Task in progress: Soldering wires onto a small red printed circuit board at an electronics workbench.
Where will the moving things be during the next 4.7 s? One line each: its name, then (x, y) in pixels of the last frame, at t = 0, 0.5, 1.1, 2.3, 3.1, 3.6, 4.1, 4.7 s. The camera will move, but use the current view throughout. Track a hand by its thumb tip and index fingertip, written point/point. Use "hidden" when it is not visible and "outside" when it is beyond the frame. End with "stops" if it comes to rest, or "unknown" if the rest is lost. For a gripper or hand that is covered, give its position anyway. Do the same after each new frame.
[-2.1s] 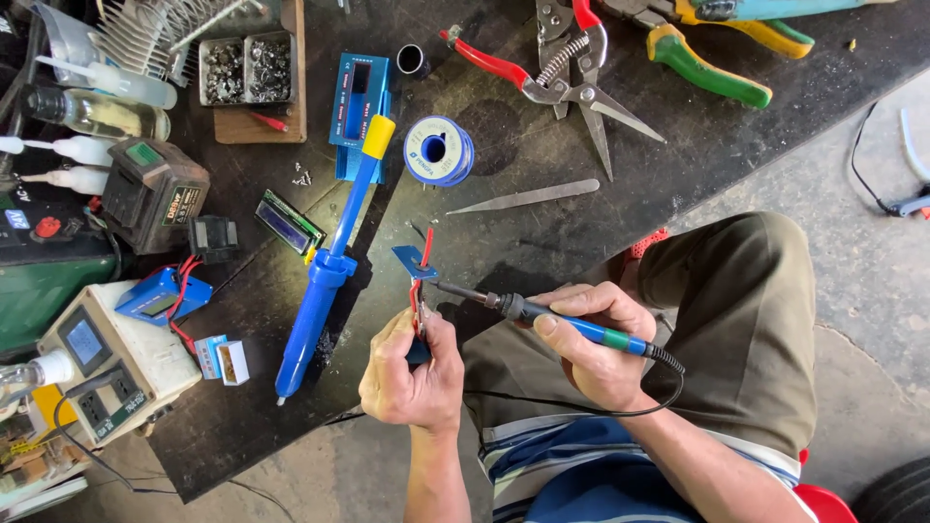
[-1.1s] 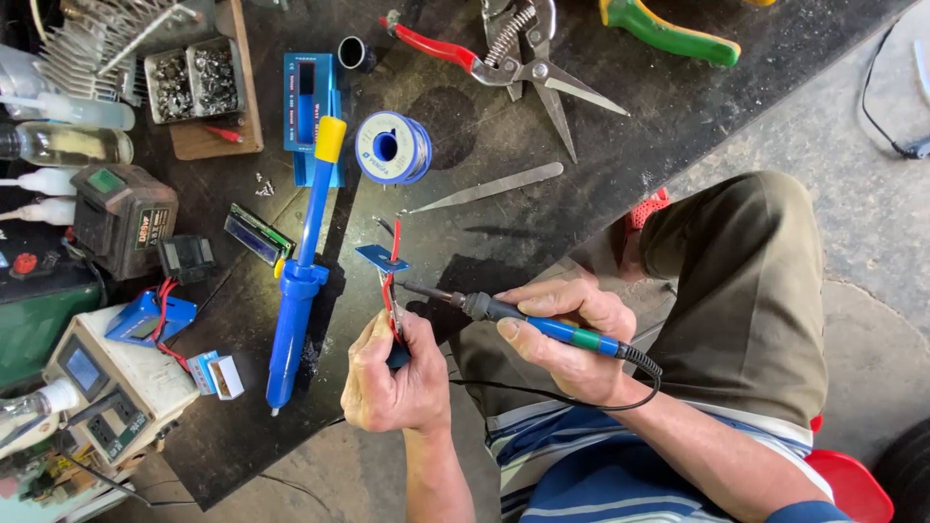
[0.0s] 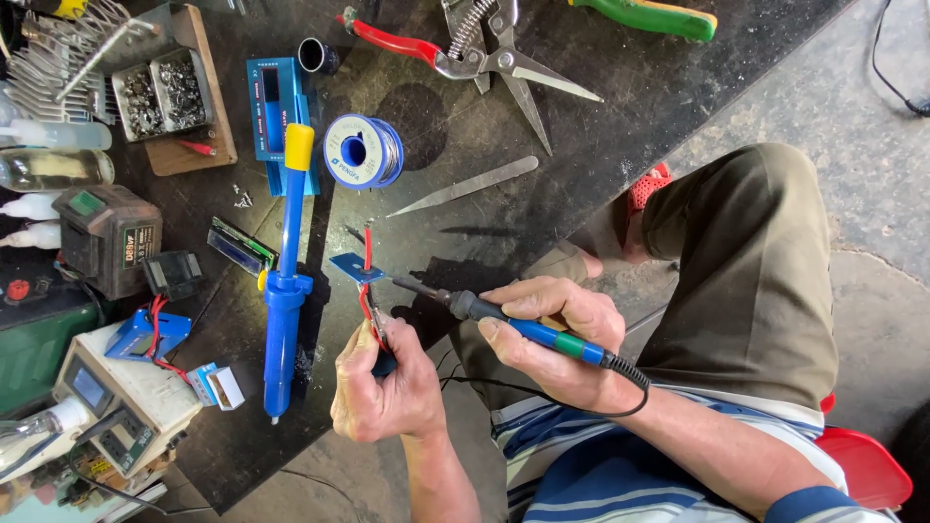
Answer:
right hand: (485, 322)/(517, 316) (485, 331)/(514, 316) (483, 331)/(514, 319) (487, 337)/(518, 326) (486, 339)/(514, 322) (487, 335)/(515, 323) (487, 331)/(520, 324) (484, 342)/(517, 328)

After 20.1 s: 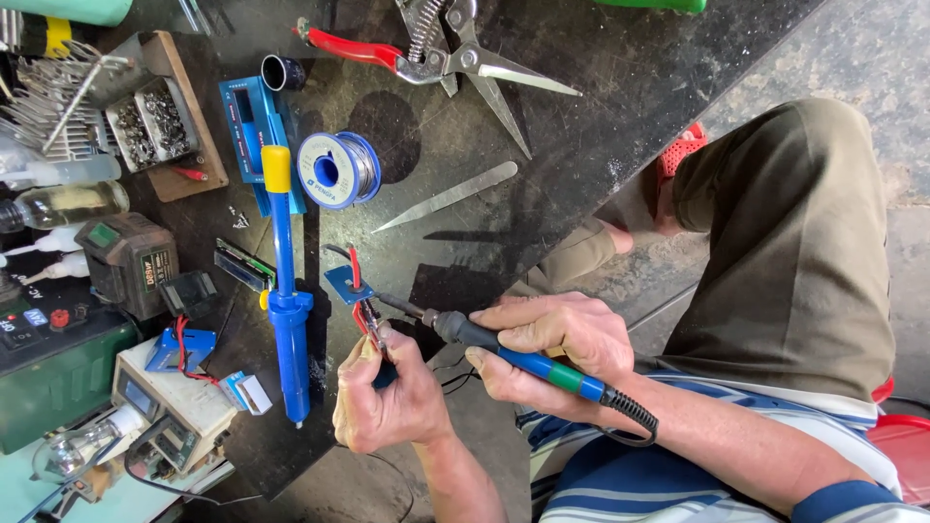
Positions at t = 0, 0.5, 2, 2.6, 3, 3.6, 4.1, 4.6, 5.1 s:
blue soldering iron: (487, 340) (489, 334) (490, 332) (497, 323) (495, 323) (500, 319) (495, 329) (494, 328) (508, 325)
left hand: (376, 327)/(384, 352) (377, 328)/(388, 353) (379, 325)/(385, 349) (376, 329)/(380, 350) (377, 328)/(379, 345) (374, 327)/(376, 343) (374, 326)/(376, 341) (377, 324)/(377, 341) (369, 350)/(372, 348)
right hand: (471, 356)/(512, 340) (474, 344)/(517, 334) (475, 349)/(516, 332) (483, 326)/(525, 323) (480, 335)/(525, 323) (481, 321)/(525, 321) (482, 335)/(518, 333) (479, 338)/(516, 329) (497, 330)/(538, 334)

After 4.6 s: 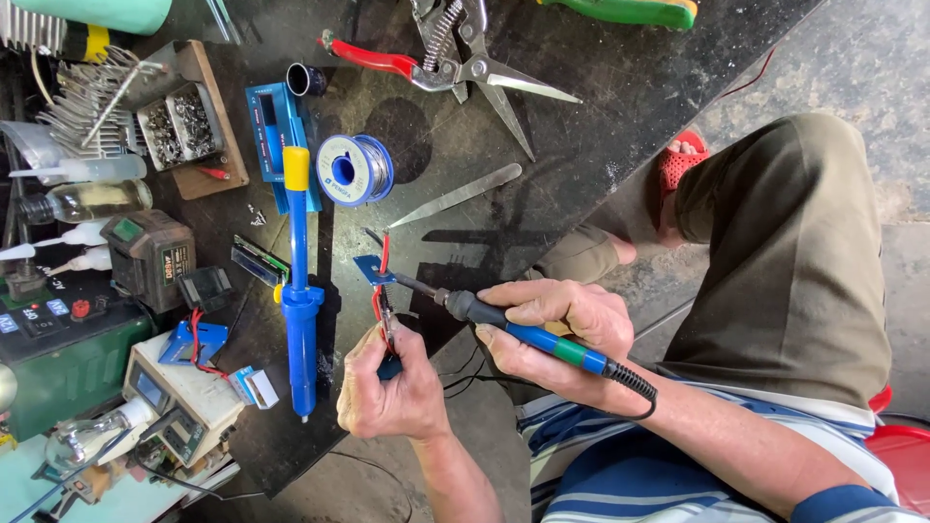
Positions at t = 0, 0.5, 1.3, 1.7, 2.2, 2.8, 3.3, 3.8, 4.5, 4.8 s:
blue soldering iron: (497, 318) (510, 316) (478, 360) (407, 382) (417, 375) (413, 358) (473, 350) (478, 339) stops
red circuit board with wires and blue plate: (384, 311) (369, 318) (398, 345) (398, 363) (366, 391) (357, 365) (348, 344) (354, 336) stops
left hand: (386, 317)/(385, 333) (377, 342)/(380, 340) (365, 338)/(369, 342) (371, 355)/(384, 358) (341, 411)/(285, 381) (395, 376)/(344, 333) (374, 344)/(323, 321) (368, 340)/(328, 314) stops
right hand: (483, 328)/(518, 320) (500, 320)/(539, 324) (529, 417)/(487, 369) (404, 437)/(404, 434) (394, 405)/(420, 427) (393, 420)/(403, 399) (495, 349)/(485, 333) (472, 345)/(484, 328) (474, 344)/(481, 335) (471, 342)/(478, 333)

